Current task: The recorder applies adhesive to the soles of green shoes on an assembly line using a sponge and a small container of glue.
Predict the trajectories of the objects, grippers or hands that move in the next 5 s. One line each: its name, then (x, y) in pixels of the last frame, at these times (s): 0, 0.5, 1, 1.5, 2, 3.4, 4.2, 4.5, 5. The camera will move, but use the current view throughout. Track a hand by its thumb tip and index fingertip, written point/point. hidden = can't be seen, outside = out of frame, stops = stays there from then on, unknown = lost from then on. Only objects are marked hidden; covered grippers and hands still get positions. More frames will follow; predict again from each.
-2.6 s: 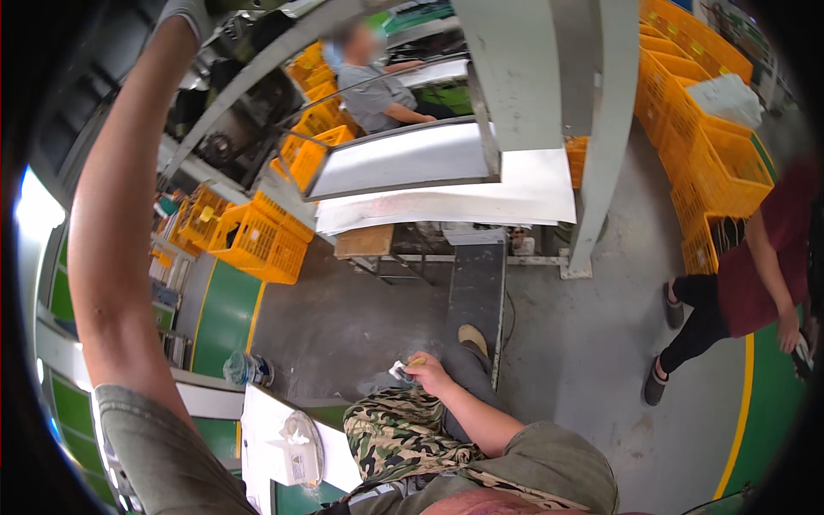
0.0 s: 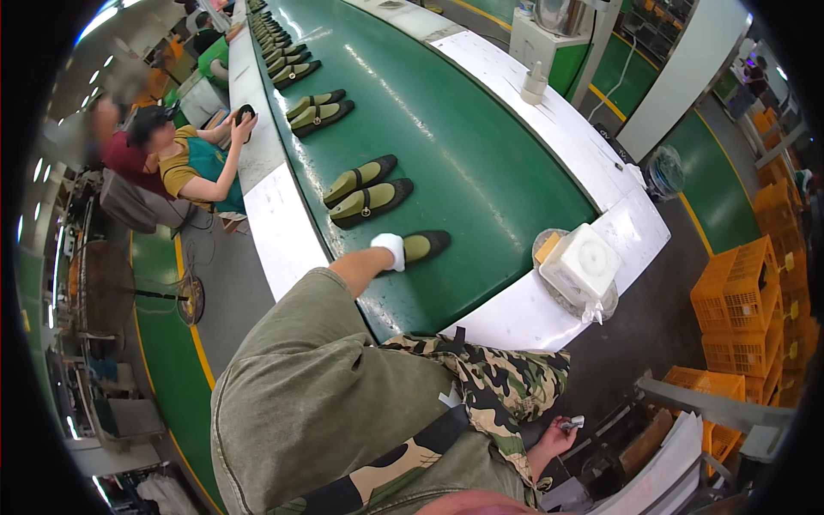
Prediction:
yellow-handled sponge applicator: (572, 422) (573, 423) (569, 434) (568, 437) (566, 441) (631, 335) (614, 302) (615, 305) (616, 318)
black dotted shoe on green last: (415, 247) (425, 259) (429, 260) (431, 262) (411, 241) (388, 220) stops
left hand: (400, 268)/(394, 255) (416, 282)/(407, 266) (418, 280)/(411, 257) (414, 276)/(413, 265) (397, 262)/(394, 243) (375, 236)/(376, 212) stops
right hand: (577, 428)/(579, 419) (578, 428)/(580, 419) (574, 439)/(576, 431) (572, 442)/(575, 434) (570, 447)/(572, 439) (629, 335)/(635, 338) (615, 305)/(617, 301) (619, 311)/(621, 306) (626, 320)/(633, 320)

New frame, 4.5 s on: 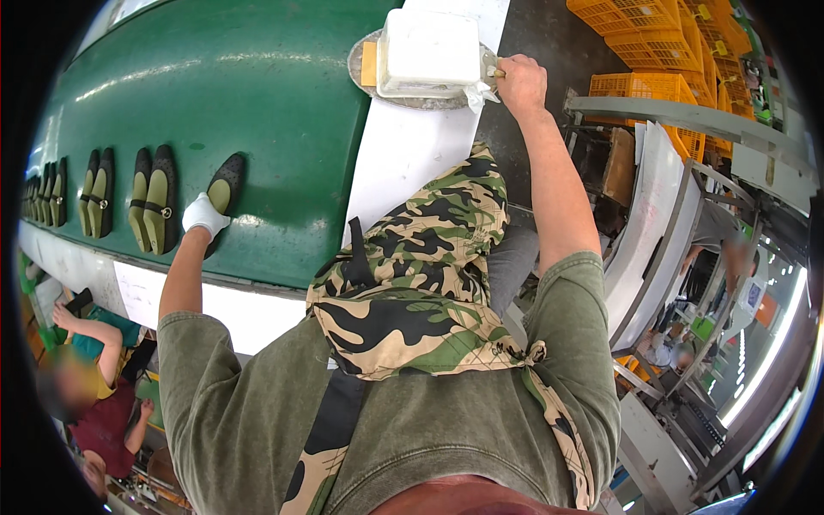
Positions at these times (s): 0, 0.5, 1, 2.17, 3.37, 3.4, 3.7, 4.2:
yellow-handled sponge applicator: (494, 71) (505, 79) (508, 76) (515, 93) (397, 157) (395, 159) (377, 200) (384, 163)
black dotted shoe on green last: (220, 193) (222, 196) (241, 188) (256, 131) (313, 200) (315, 198) (332, 184) (344, 160)
left hand: (226, 221)/(207, 204) (227, 221)/(207, 205) (240, 211)/(230, 201) (250, 140)/(249, 118) (355, 202)/(355, 138) (352, 201)/(357, 138) (358, 189)/(347, 135) (361, 220)/(347, 151)
right hand: (503, 74)/(502, 67) (518, 76)/(526, 71) (509, 73)/(516, 73) (523, 92)/(521, 90) (396, 152)/(422, 139) (394, 155)/(420, 142) (374, 201)/(404, 177) (382, 160)/(419, 142)

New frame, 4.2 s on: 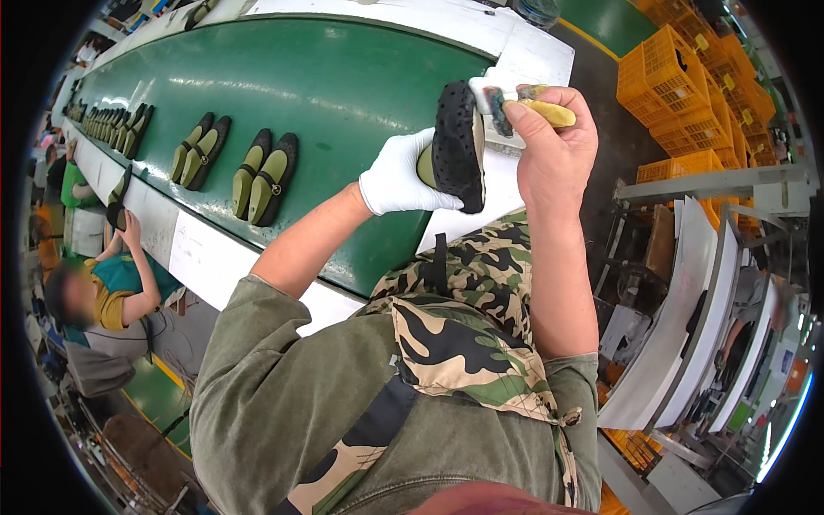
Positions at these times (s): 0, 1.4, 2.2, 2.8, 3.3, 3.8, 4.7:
yellow-handled sponge applicator: (512, 108) (509, 157) (537, 208) (574, 237) (612, 279) (587, 269) (584, 270)
black dotted shoe on green last: (455, 147) (453, 183) (475, 171) (513, 174) (661, 213) (758, 272) hidden
left hand: (459, 200)/(456, 144) (449, 144)/(473, 141) (471, 123)/(485, 125) (521, 136)/(530, 135) (681, 197)/(682, 177) (781, 276)/(776, 267) (725, 271)/(728, 259)
right hand: (514, 103)/(537, 98) (506, 165)/(527, 157) (535, 217)/(553, 213) (569, 249)/(585, 246) (610, 280)/(614, 286) (588, 272)/(588, 276) (584, 275)/(588, 277)

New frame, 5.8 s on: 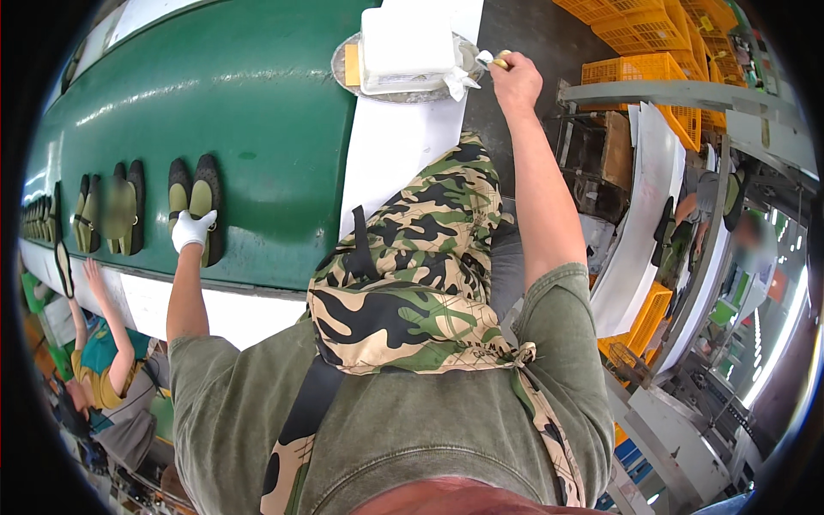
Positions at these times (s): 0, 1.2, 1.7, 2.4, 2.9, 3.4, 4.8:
yellow-handled sponge applicator: (491, 61) (498, 72) (517, 79) (459, 112) (435, 178) (472, 128) (524, 244)
black dotted shoe on green last: (206, 206) (222, 205) (266, 123) (318, 191) (346, 179) (387, 149) (423, 131)
left hand: (213, 213)/(190, 215) (229, 201)/(223, 208) (249, 136)/(252, 120) (365, 212)/(371, 143) (391, 199)/(389, 124) (392, 231)/(393, 145) (408, 87)/(437, 80)
right hand: (493, 62)/(502, 59) (498, 71)/(506, 69) (520, 78)/(527, 77) (460, 106)/(479, 101) (435, 175)/(460, 153) (478, 125)/(509, 101) (520, 252)/(542, 243)

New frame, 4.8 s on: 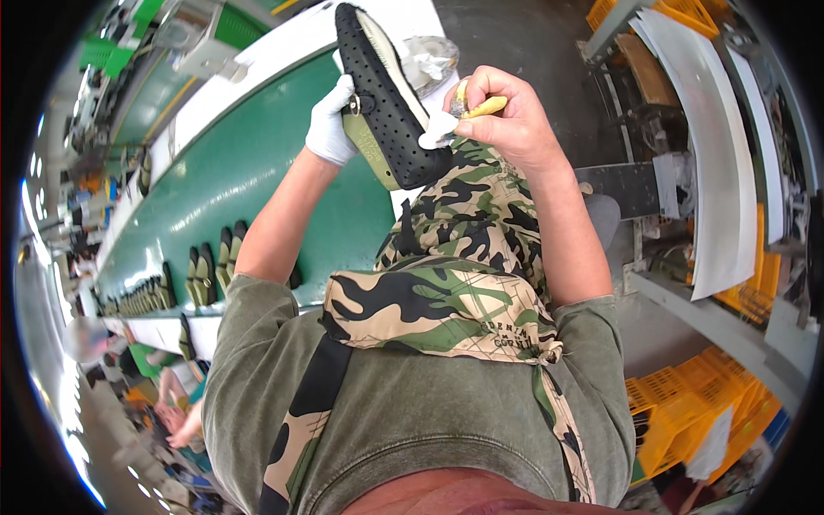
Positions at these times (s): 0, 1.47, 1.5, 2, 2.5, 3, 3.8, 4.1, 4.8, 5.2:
yellow-handled sponge applicator: (460, 121) (580, 134) (579, 134) (575, 136) (605, 149) (553, 65) (395, 97) (397, 100) (324, 91) (334, 58)
black dotted shoe on green last: (271, 247) (271, 247) (271, 247) (271, 247) (271, 247) (290, 248) (286, 171) (319, 175) (346, 143) (343, 160)
right hand: (460, 129)/(480, 114) (581, 138)/(588, 141) (581, 138)/(588, 141) (580, 139)/(584, 141) (614, 148)/(608, 143) (565, 62)/(560, 58) (387, 97)/(398, 87) (389, 98)/(399, 90) (314, 89)/(326, 70) (331, 55)/(344, 41)

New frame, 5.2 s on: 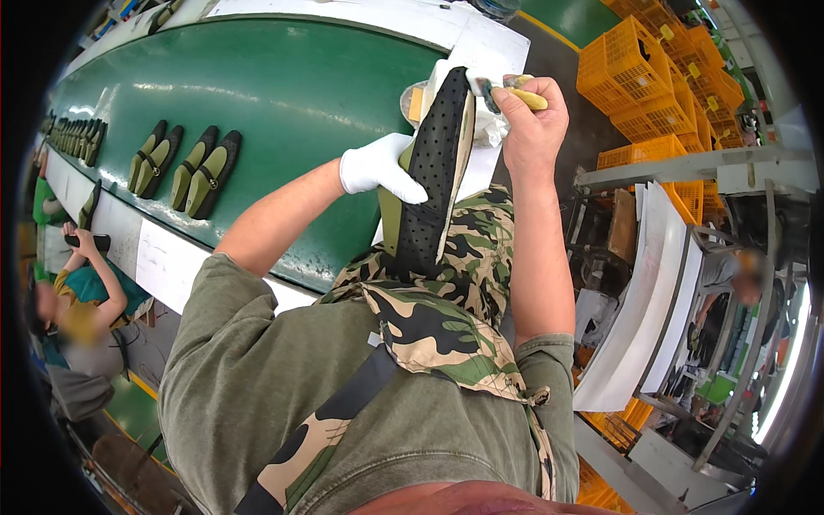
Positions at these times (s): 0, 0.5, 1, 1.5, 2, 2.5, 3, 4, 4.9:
yellow-handled sponge applicator: (497, 94) (476, 146) (482, 165) (491, 194) (518, 220) (551, 266) (538, 263) (537, 260) (555, 264)
black dotted shoe on green last: (429, 174) (425, 170) (433, 161) (440, 163) (457, 150) (722, 198) hidden hidden hidden
left hand: (423, 201)/(446, 166) (419, 146)/(450, 140) (424, 134)/(445, 132) (432, 131)/(451, 133) (452, 127)/(467, 126) (759, 180)/(751, 176) unknown
right hand: (498, 90)/(518, 92) (475, 148)/(496, 141) (479, 168)/(499, 167) (492, 202)/(511, 198) (515, 227)/(536, 222) (553, 267)/(557, 271) (539, 266)/(542, 270) (540, 263)/(543, 266) (564, 267)/(560, 260)

